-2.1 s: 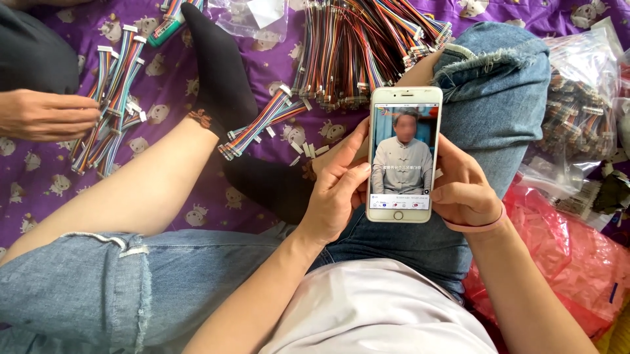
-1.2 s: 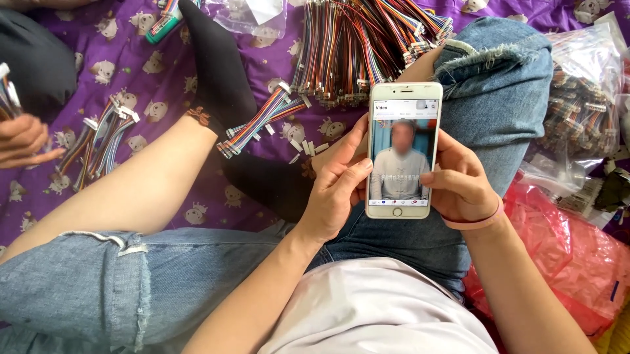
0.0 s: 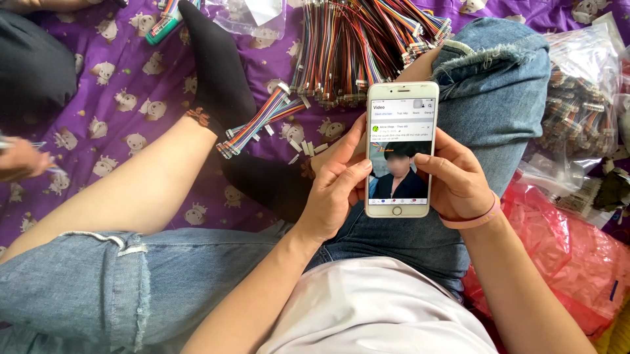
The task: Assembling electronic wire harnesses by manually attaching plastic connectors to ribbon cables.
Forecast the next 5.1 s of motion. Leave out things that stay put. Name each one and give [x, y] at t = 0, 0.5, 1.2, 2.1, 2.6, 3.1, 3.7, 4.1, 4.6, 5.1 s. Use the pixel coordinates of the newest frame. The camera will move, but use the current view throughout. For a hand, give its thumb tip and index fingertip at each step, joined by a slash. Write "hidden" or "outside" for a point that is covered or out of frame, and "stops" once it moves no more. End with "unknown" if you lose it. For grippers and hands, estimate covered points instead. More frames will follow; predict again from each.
white smartphone: [402, 150] [402, 150] [402, 150] [608, 102] [616, 54] [612, 20] outside outside outside outside
left hand: [366, 162]/[363, 117] [368, 162]/[364, 115] [369, 163]/[366, 117] [375, 169]/[379, 118] [343, 150]/[344, 108] [314, 140]/[322, 115] [328, 141]/[338, 120] [319, 138]/[330, 119] [314, 132]/[325, 113] [332, 140]/[346, 118]
right hand: [420, 158]/[412, 123] [420, 155]/[411, 118] [444, 139]/[413, 117] outside outside outside [609, 3]/[613, 13] outside [445, 38]/[463, 36] [368, 130]/[360, 134]

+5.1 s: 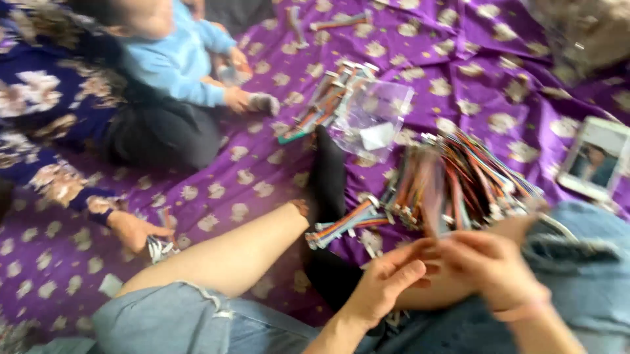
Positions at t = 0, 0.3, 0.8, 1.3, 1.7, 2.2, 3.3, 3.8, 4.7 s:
multicolored ribbon cable: [431, 197] [392, 226] [389, 223] [388, 283] [398, 314] [387, 316] [380, 323] [358, 312] [367, 319]
small white plastic connector: hidden hidden hidden hidden hidden hidden hidden [406, 277] [420, 313]
left hand: [410, 262]/[420, 241] [407, 264]/[412, 268] [402, 250]/[407, 258] [402, 255]/[413, 254] [424, 294]/[428, 299] [419, 296]/[419, 309] [412, 293]/[415, 309] [390, 289]/[393, 303] [399, 325]/[401, 334]
right hand: [434, 250]/[424, 250] [401, 278]/[393, 273] [398, 281]/[400, 286] [422, 307]/[410, 311] [425, 267]/[414, 289] [410, 270]/[398, 273] [413, 268]/[405, 277] [413, 280]/[397, 258] [406, 321]/[394, 314]

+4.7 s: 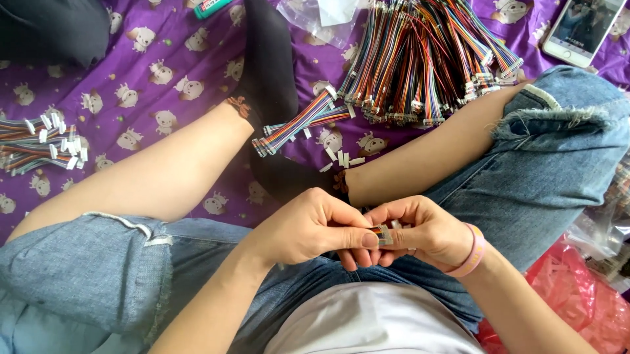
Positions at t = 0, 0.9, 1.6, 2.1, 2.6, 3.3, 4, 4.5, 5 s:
multicolored ribbon cable: [340, 236] [321, 240] [313, 243] [310, 242] [318, 235] [322, 229] [331, 209] [338, 204] [277, 100]
small white plastic connector: [396, 225] [379, 218] [379, 226] [374, 222] [373, 215] [369, 218] [364, 205] [368, 196] [319, 90]
left hand: [374, 241]/[376, 250] [362, 233]/[362, 247] [363, 240]/[360, 252] [358, 236]/[357, 250] [359, 228]/[358, 249] [354, 225]/[355, 248] [346, 215]/[349, 234] [355, 208]/[355, 222] [314, 137]/[308, 122]
right hand: [381, 234]/[368, 227] [388, 231]/[380, 220] [389, 240]/[382, 228] [381, 233]/[376, 221] [379, 225]/[379, 214] [369, 224]/[370, 218] [369, 210]/[370, 205] [370, 201]/[369, 195] [358, 157]/[370, 143]

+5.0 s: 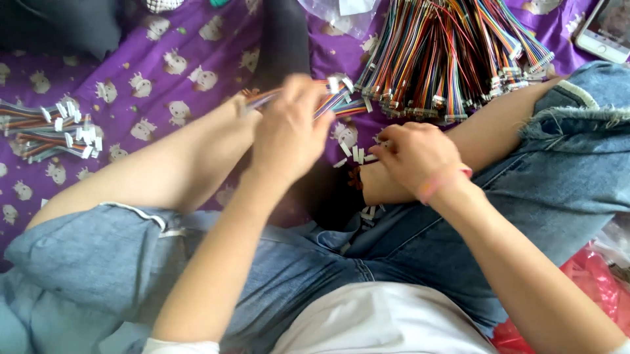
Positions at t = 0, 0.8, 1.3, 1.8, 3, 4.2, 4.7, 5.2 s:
multicolored ribbon cable: [290, 94] [311, 66] stops
small white plastic connector: [334, 86] [355, 66] stops
handful of white plastic connectors: [354, 154] [333, 149] [338, 143] [355, 139] [437, 191] [455, 244] [436, 269] [458, 254]
multicolored ribbon cable: hidden hidden hidden hidden [381, 123] [412, 158] [394, 193] [404, 244]
left hand: [326, 133]/[321, 118] [315, 152]/[319, 136] [327, 160]/[335, 122] [362, 159]/[354, 133] [394, 181]/[396, 175] [427, 197]/[430, 204] [413, 155]/[431, 154] [446, 222]/[458, 221]
right hand: [371, 155]/[383, 141] [332, 163]/[344, 138] [349, 152]/[352, 135] [355, 125]/[353, 141] [391, 185]/[387, 189] [406, 235]/[399, 241] [398, 264]/[380, 246] [469, 206]/[439, 194]

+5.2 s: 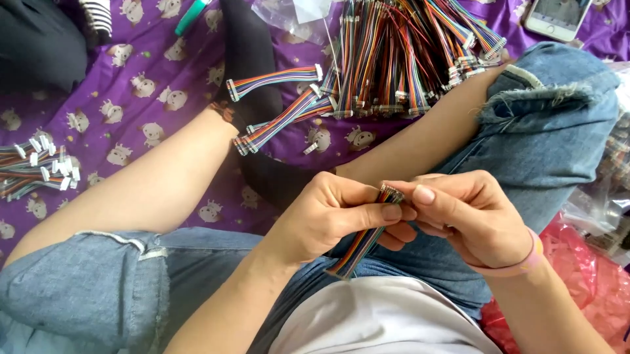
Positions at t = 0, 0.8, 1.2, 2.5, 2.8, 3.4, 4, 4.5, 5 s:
handful of white plastic connectors: [414, 241] [442, 201] [431, 201] [443, 215] [443, 214] [443, 212] [443, 209] [430, 218] [417, 226]
multicolored ribbon cable: [364, 239] [356, 241] [378, 212] [365, 258] [356, 249] [359, 239] [361, 225] [354, 250] [367, 224]
left hand: [396, 214]/[410, 211] [389, 214]/[400, 220] [385, 224]/[381, 245] [401, 229]/[409, 234] [399, 218]/[402, 233] [392, 211]/[399, 222] [392, 214]/[400, 222] [395, 213]/[402, 229] [384, 210]/[393, 213]
right hand: [418, 196]/[392, 189] [393, 200]/[382, 194] [381, 214]/[371, 205] [402, 206]/[385, 209] [404, 192]/[395, 198] [413, 194]/[394, 190] [410, 192]/[390, 191] [397, 198]/[377, 196] [412, 181]/[379, 180]

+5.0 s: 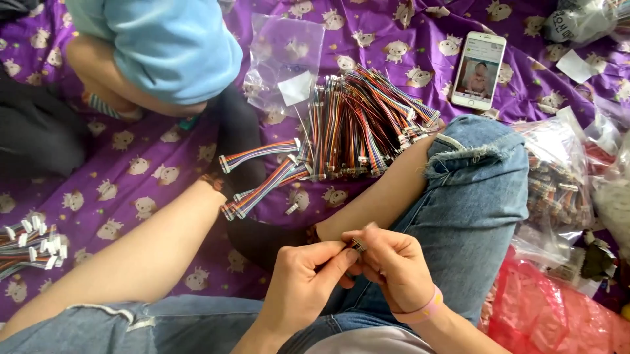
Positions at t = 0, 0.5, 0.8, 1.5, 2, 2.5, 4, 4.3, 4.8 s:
multicolored ribbon cable: [340, 270] [332, 267] [333, 270] [333, 275] [331, 276] [330, 275] [325, 267] [324, 262] [318, 257]
small white plastic connector: hidden hidden [373, 252] [350, 260] [359, 261] [358, 262] [352, 255] [348, 255] [349, 248]
left hand: [350, 256]/[360, 259] [343, 261]/[352, 269] [343, 264]/[353, 271] [348, 280]/[355, 284] [343, 279]/[346, 289] [340, 278]/[343, 290] [337, 272]/[341, 288] [327, 267]/[332, 292] [327, 264]/[329, 275]
right hand: [375, 229]/[349, 230] [361, 252]/[351, 246] [359, 257]/[350, 250] [365, 270]/[353, 263] [374, 270]/[362, 263] [369, 270]/[357, 262] [357, 263]/[356, 258] [351, 263]/[349, 257] [350, 254]/[348, 247]

